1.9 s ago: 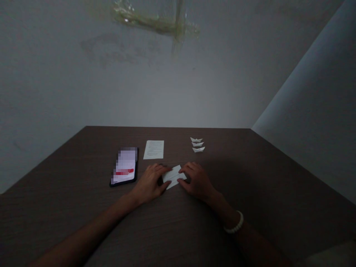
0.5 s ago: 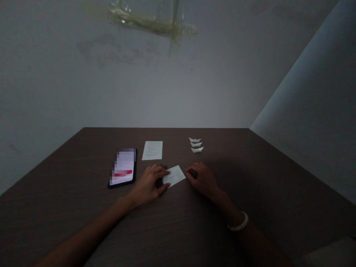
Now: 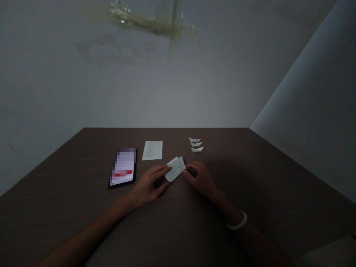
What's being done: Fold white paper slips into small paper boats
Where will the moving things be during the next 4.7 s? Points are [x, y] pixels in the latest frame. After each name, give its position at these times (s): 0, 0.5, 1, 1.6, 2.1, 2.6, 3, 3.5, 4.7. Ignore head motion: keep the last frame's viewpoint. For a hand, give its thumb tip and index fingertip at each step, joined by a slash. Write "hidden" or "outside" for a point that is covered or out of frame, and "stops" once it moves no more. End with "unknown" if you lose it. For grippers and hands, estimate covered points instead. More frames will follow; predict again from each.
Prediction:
white paper slip with fold creases: [175, 169] [180, 162] [179, 166] [173, 181] [172, 184] stops
left hand: [167, 183]/[172, 168] [168, 186]/[174, 170] [167, 182]/[171, 170] [169, 179]/[167, 179] [168, 178]/[165, 184] [172, 196]/[177, 175] [172, 192]/[178, 182] [173, 191]/[179, 184] [172, 191]/[180, 185]
right hand: [184, 171]/[185, 168] [185, 167]/[184, 169] [184, 168]/[184, 168] [179, 178]/[180, 178] [179, 181]/[181, 181] [180, 179]/[179, 179] [183, 179]/[180, 179] [180, 182]/[178, 179] [179, 192]/[177, 179]

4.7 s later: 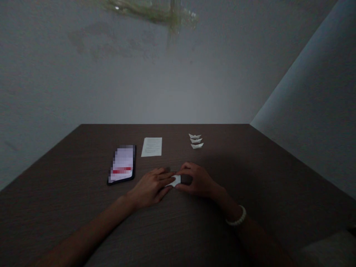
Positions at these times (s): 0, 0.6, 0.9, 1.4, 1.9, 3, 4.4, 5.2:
right hand: [178, 187]/[175, 175] [181, 180]/[176, 174] [180, 179]/[178, 175] [180, 179]/[178, 176] [180, 179]/[178, 175] [181, 177]/[178, 176] [182, 177]/[177, 177] [177, 173]/[180, 174]

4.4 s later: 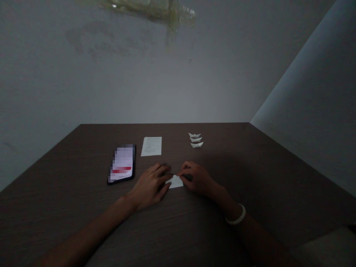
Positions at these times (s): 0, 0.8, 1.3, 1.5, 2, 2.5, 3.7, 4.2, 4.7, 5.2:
left hand: [169, 184]/[175, 178] [171, 183]/[175, 178] [170, 183]/[175, 178] [170, 183]/[175, 178] [170, 183]/[176, 178] [170, 183]/[175, 178] [169, 183]/[174, 178] [170, 183]/[177, 176] [170, 184]/[174, 177] [168, 185]/[167, 181]
right hand: [182, 177]/[177, 176] [176, 173]/[179, 173] [181, 173]/[182, 174] [182, 173]/[183, 174] [177, 173]/[180, 174] [183, 173]/[184, 174] [184, 172]/[184, 173] [180, 173]/[180, 173] stops

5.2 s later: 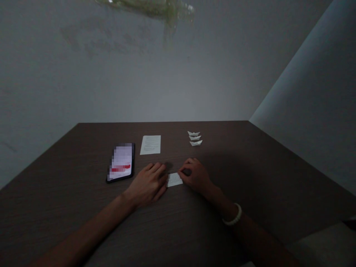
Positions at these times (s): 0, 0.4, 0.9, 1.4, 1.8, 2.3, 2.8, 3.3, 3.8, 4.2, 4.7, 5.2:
white paper slip with fold creases: [174, 179] [173, 180] [174, 180] [174, 180] [175, 182] [176, 184] [176, 188] [178, 186] [179, 184] [179, 183] [179, 182] [172, 179]
left hand: [167, 184]/[166, 181] [166, 184]/[164, 183] [167, 184]/[174, 176] [167, 184]/[163, 184] [166, 184]/[174, 179] [169, 188]/[174, 183] [170, 192]/[176, 189] [171, 190]/[176, 187] [172, 188]/[175, 185] [172, 188]/[175, 186] [170, 189]/[173, 186] [170, 187]/[170, 177]
right hand: [179, 172]/[179, 173] [179, 172]/[179, 173] [179, 172]/[180, 173] [179, 172]/[179, 172] [178, 173]/[179, 172] [180, 172]/[181, 171] [178, 178]/[179, 174] [178, 176]/[179, 173] [176, 172]/[178, 170] [177, 172]/[179, 171] [183, 170]/[183, 171] [176, 180]/[176, 171]

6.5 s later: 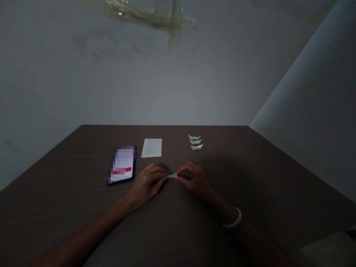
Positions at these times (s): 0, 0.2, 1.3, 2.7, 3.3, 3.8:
left hand: [166, 178]/[170, 178] [167, 182]/[171, 182] [169, 188]/[169, 190] [167, 181]/[167, 184] [164, 177]/[165, 173] [164, 176]/[167, 175]
right hand: [177, 177]/[177, 174] [178, 180]/[174, 180] [176, 188]/[177, 187] [179, 176]/[177, 169] [180, 176]/[177, 170] [178, 179]/[176, 173]

